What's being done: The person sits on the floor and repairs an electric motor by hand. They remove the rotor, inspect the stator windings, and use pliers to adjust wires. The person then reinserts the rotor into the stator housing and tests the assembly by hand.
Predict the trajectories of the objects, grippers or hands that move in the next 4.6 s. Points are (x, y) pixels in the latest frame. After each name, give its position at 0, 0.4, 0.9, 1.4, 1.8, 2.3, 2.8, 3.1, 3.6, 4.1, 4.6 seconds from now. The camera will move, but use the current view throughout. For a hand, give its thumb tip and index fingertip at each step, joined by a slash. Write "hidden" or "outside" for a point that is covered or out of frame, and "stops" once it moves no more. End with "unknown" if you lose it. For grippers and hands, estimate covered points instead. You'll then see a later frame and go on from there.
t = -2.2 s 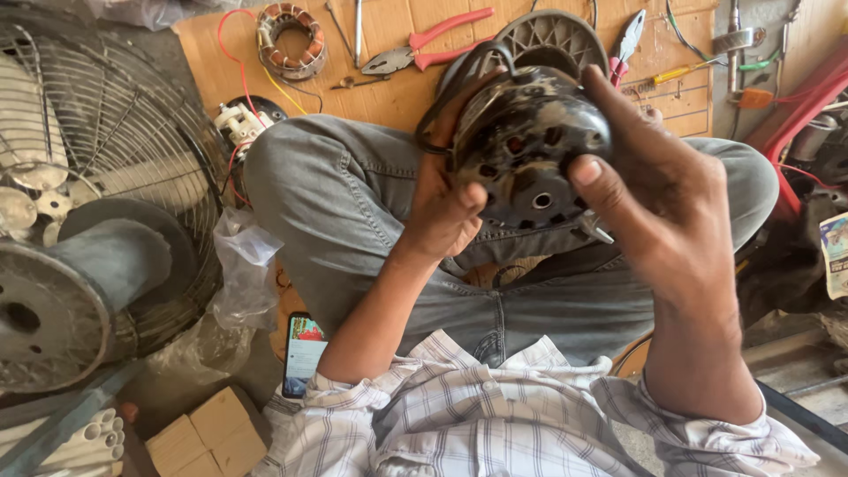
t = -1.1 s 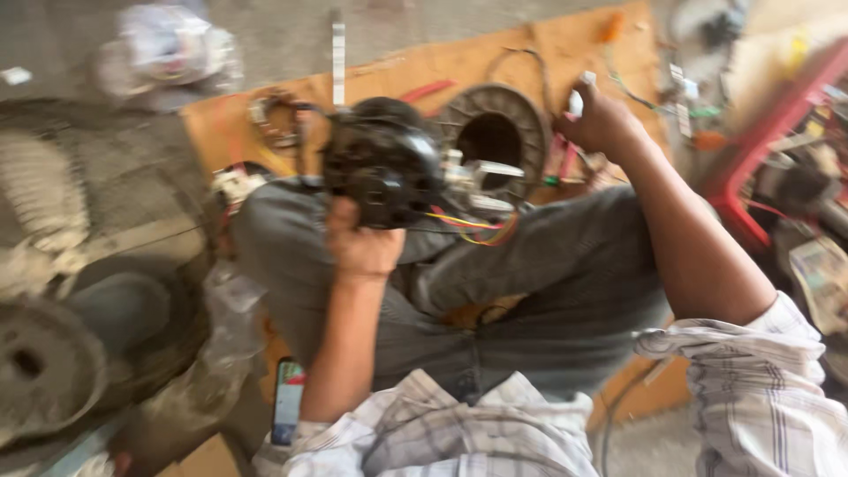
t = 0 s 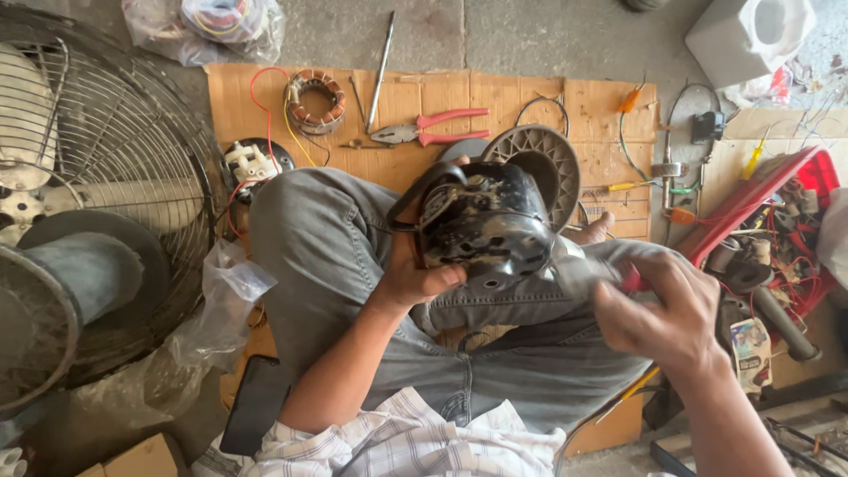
black motor housing with copper stator: (485, 225) (497, 228) (500, 229) (397, 163) (396, 167) (400, 177) (434, 206) (445, 215) (420, 198) (444, 196) (520, 209)
pliers with dark red handles: (612, 276) (624, 290) (659, 293) (513, 276) (478, 256) (487, 261) (597, 222) (616, 229) (621, 188) (558, 136) (548, 149)
left hand: (458, 273)/(452, 168) (479, 294)/(469, 182) (493, 293)/(471, 188) (344, 173)/(387, 138) (351, 175)/(377, 147) (406, 206)/(370, 149) (475, 262)/(383, 173) (479, 271)/(390, 186) (413, 246)/(355, 159) (413, 236)/(381, 160) (483, 283)/(456, 160)
right hand: (609, 291)/(596, 301) (609, 286)/(592, 291) (605, 272)/(599, 261) (494, 318)/(504, 267) (466, 300)/(459, 241) (478, 311)/(488, 250) (557, 283)/(597, 190) (551, 275)/(618, 182) (604, 233)/(629, 165) (570, 172)/(575, 122) (478, 342)/(560, 219)

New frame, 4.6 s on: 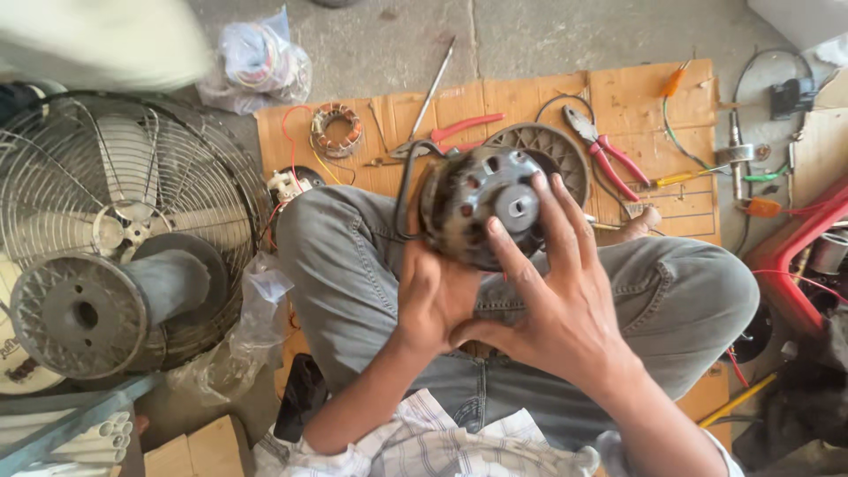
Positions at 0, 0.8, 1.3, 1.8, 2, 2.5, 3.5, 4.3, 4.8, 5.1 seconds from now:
black motor housing with copper stator: (485, 207) (553, 229) (544, 195) (547, 188) (539, 180) (562, 171) (539, 174) (536, 180) (527, 181) (528, 178)
left hand: (427, 271)/(434, 165) (506, 216)/(514, 167) (510, 184)/(504, 152) (516, 176)/(494, 139) (508, 176)/(483, 145) (537, 235)/(499, 146) (513, 236)/(488, 157) (518, 245)/(489, 165) (511, 240)/(476, 161) (497, 230)/(477, 168)
right hand: (465, 333)/(510, 214) (647, 232)/(559, 197) (617, 189)/(562, 181) (611, 180)/(571, 167) (598, 177)/(570, 161) (608, 177)/(582, 159) (584, 171)/(576, 144) (582, 174)/(574, 150) (571, 181)/(567, 151) (576, 185)/(580, 152)

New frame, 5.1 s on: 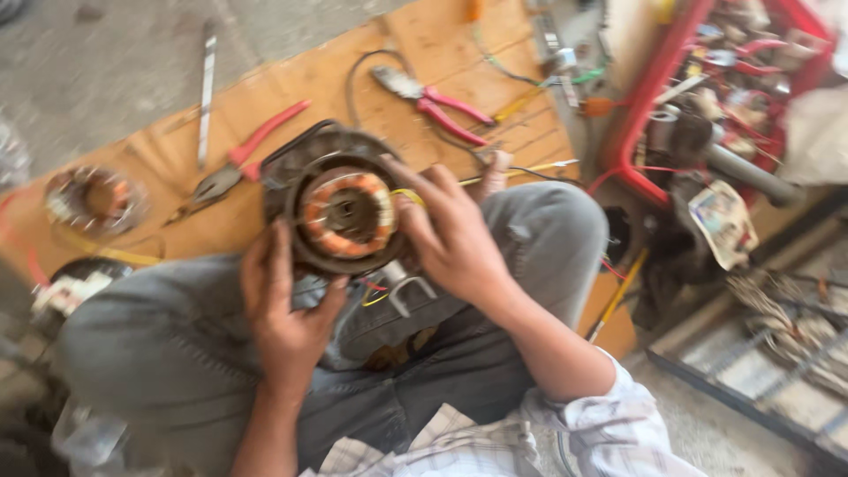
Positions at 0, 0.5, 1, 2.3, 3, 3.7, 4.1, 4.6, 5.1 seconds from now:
black motor housing with copper stator: (346, 215) (322, 200) (319, 204) (319, 208) (324, 208) (335, 193) stops
small metal washer: (574, 50) (574, 50) hidden hidden (596, 52) (627, 29) (454, 334) (420, 346) (413, 361)
left hand: (344, 276)/(281, 226) (303, 265)/(266, 242) (256, 253)/(226, 249) (251, 245)/(234, 245) (254, 243)/(238, 244) (242, 273)/(215, 279) (446, 345)/(448, 327) (405, 357)/(407, 347) (404, 375)/(397, 373)
right hand: (400, 206)/(391, 161) (512, 214)/(509, 168) (608, 66)/(598, 35) (593, 53)/(592, 43) (589, 54)/(586, 43) (631, 37)/(633, 27) (479, 364)/(472, 350) (443, 383)/(436, 370) (431, 387)/(429, 378)

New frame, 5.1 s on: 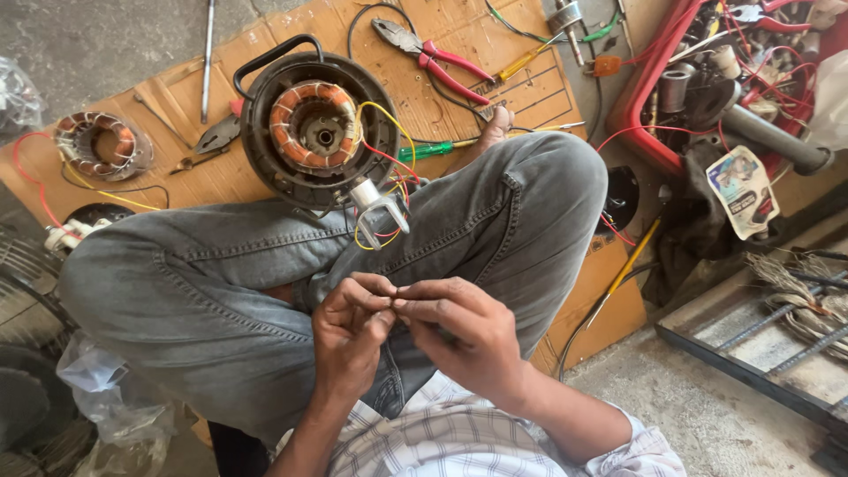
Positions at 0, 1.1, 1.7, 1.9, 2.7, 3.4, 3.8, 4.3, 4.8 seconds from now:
small metal washer: (396, 298) (397, 302) (400, 284) (459, 235) (608, 50) (578, 67) (574, 53) (572, 47) (572, 38)
left hand: (388, 313)/(380, 309) (398, 318)/(392, 312) (402, 304)/(394, 290) (404, 320)/(410, 265) (387, 273)/(393, 237) (386, 268)/(389, 233) (387, 265)/(392, 235) (381, 260)/(383, 230) (378, 261)/(380, 227)
right hand: (409, 315)/(404, 303) (413, 324)/(396, 305) (435, 308)/(406, 284) (476, 252)/(467, 235) (628, 49)/(617, 44) (582, 61)/(582, 58) (578, 51)/(578, 46) (569, 54)/(583, 36) (573, 42)/(579, 38)

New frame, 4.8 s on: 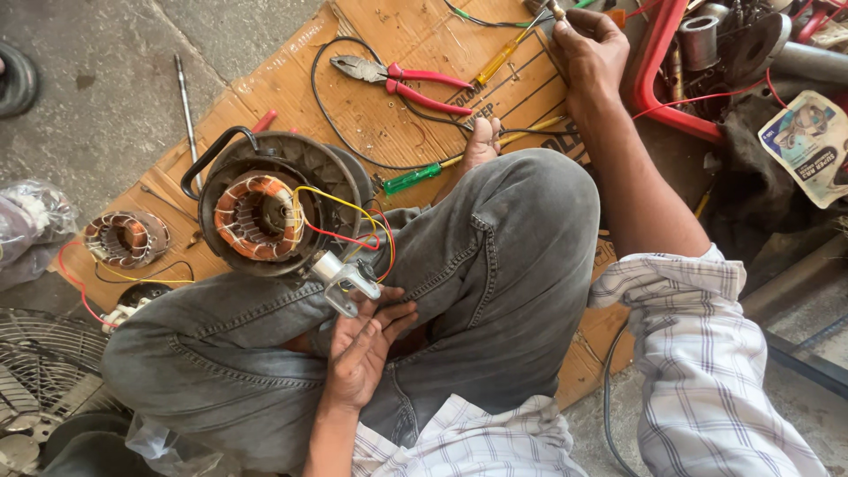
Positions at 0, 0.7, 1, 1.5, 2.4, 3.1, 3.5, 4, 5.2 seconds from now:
left hand: (374, 324)/(375, 284) (376, 325)/(379, 288) (378, 326)/(383, 294) (372, 311)/(382, 296) (378, 311)/(386, 295) (381, 307)/(392, 291) (386, 332)/(395, 311) (356, 314)/(364, 301) (347, 321)/(365, 300)
right hand: (560, 21)/(568, 12) (578, 62)/(593, 33) (800, 99)/(833, 79) outside (600, 288)/(624, 248) (532, 209)/(518, 176) (564, 140)/(559, 113) outside (547, 10)/outside

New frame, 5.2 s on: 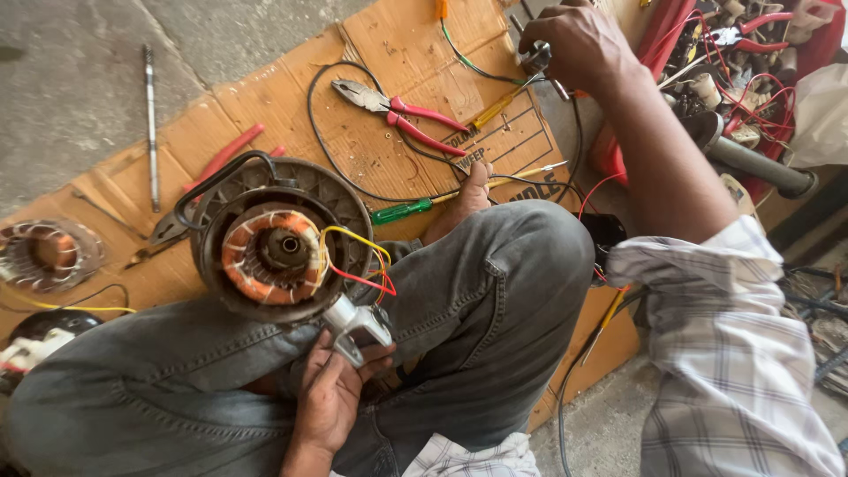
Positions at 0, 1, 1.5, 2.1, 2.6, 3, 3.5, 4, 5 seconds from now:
white plastic bag: (822, 119) (822, 119) (822, 119) (822, 119) outside outside outside outside outside
small printed packet: (744, 225) (744, 225) (744, 225) (744, 225) (744, 225) (744, 225) (744, 225) (739, 260) (639, 272)
dark rag: (695, 259) (695, 259) (695, 259) (695, 259) (695, 259) (695, 259) (695, 259) (693, 267) (680, 295)
left hand: (340, 346)/(357, 324) (332, 341)/(343, 324) (321, 319)/(335, 303) (307, 314)/(323, 301) (310, 322)/(320, 301) (309, 325)/(324, 307) (343, 329)/(356, 314) (334, 349)/(348, 333) (337, 340)/(349, 322)
right hand: (549, 65)/(526, 46) (833, 105)/(829, 110) outside outside outside/(847, 132) outside/(847, 184) (767, 207)/(819, 213) (677, 258)/(749, 262) (738, 225)/(767, 226)

